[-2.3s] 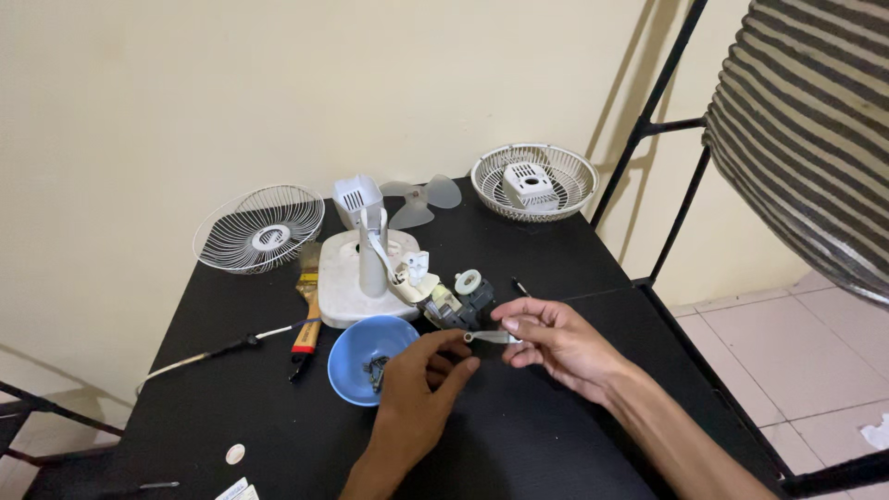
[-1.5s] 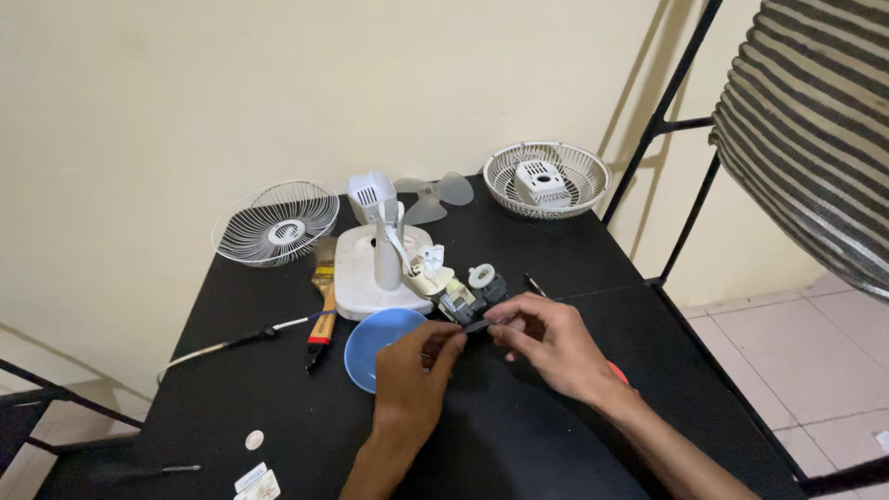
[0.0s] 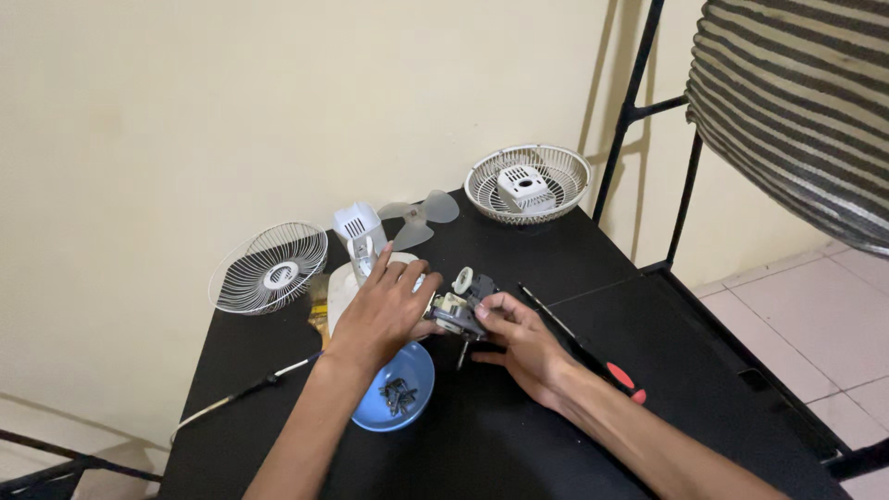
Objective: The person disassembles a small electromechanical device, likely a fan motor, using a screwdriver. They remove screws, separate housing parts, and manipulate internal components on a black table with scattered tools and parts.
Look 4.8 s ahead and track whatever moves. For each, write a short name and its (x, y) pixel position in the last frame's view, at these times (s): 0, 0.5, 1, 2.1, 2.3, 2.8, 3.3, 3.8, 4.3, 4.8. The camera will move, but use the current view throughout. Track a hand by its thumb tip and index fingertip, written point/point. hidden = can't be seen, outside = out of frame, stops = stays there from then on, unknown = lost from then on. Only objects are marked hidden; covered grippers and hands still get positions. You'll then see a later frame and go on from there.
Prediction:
fan motor with white mounting bracket: (460, 307) (462, 308) (454, 342) (445, 342) (443, 342) (447, 336) stops
small gray link arm: (469, 308) (482, 269) (483, 306) (471, 319) (476, 308) (456, 304) (449, 302) (447, 305) (449, 308) hidden
left hand: (437, 336)/(435, 276) (446, 312)/(423, 271) (448, 326)/(432, 299) (406, 328)/(427, 286) (408, 330)/(428, 288) (402, 313)/(432, 281) (434, 320)/(436, 283) (434, 314)/(438, 285) (436, 313)/(439, 285) (434, 312)/(431, 284)
right hand: (482, 309)/(478, 317) (493, 283)/(481, 290) (487, 316)/(465, 341) (484, 325)/(470, 341) (489, 314)/(479, 326) (470, 311)/(471, 311) (462, 303)/(468, 303) (460, 306)/(468, 305) (461, 312)/(454, 304) (458, 390)/(457, 298)

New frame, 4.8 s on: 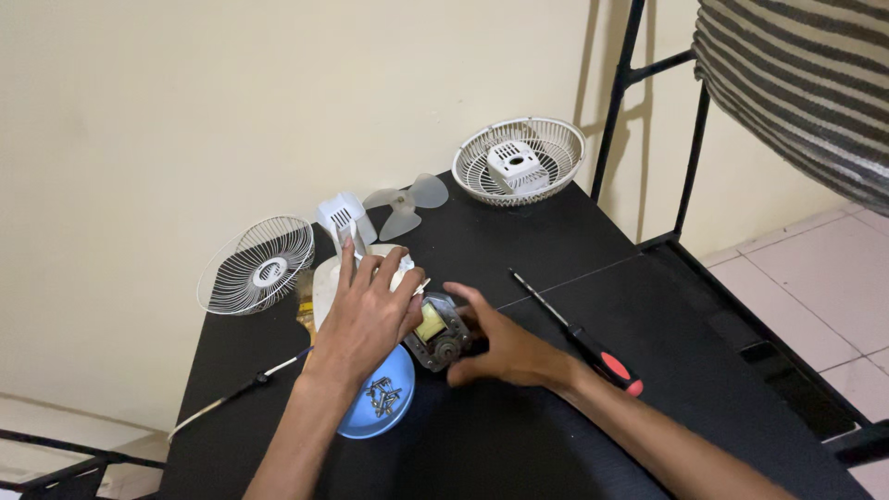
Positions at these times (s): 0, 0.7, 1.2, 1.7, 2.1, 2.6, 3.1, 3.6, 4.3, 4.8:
fan motor with white mounting bracket: (438, 331) (442, 326) (430, 311) (376, 271) (351, 238) (308, 204) (300, 203) (316, 224) (316, 239) (286, 239)
left hand: (419, 302)/(414, 274) (414, 303)/(412, 275) (386, 294)/(377, 269) (319, 278)/(311, 259) (297, 266)/(296, 250) (286, 262)/(290, 253) (302, 273)/(292, 262) (325, 291)/(302, 271) (328, 293)/(301, 281) (302, 292)/(273, 249)
right hand: (447, 382)/(446, 285) (433, 372)/(451, 286) (436, 360)/(448, 269) (415, 326)/(408, 236) (389, 279)/(361, 209) (322, 219)/(300, 138) (294, 179)/(297, 135) (319, 203)/(320, 159) (319, 212)/(336, 181) (278, 205)/(293, 180)

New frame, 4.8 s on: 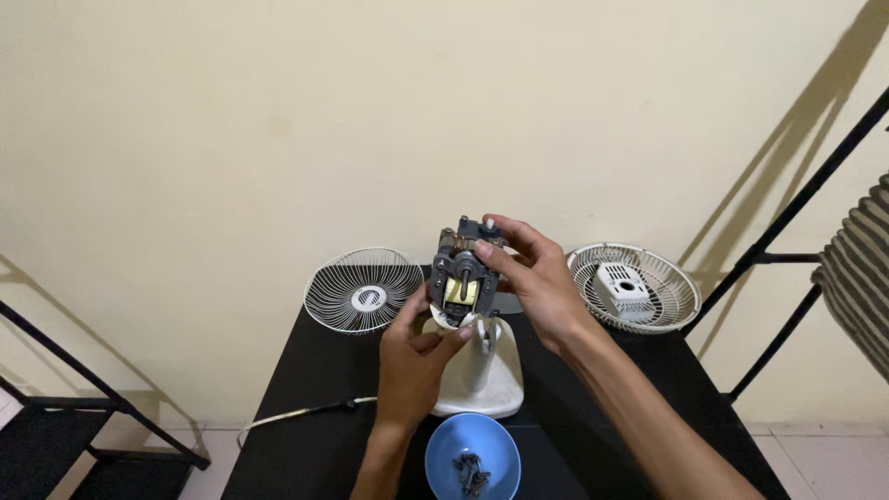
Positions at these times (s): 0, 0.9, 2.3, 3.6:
fan motor with white mounting bracket: (465, 272) (465, 281) (494, 283) (490, 290)
small gray link arm: hidden hidden (420, 286) (447, 318)
left hand: (470, 327)/(443, 274) (458, 345)/(455, 311) (404, 307)/(419, 301) (454, 323)/(440, 299)
right hand: (481, 245)/(482, 219) (486, 253)/(478, 230) (529, 253)/(498, 232) (522, 252)/(493, 234)

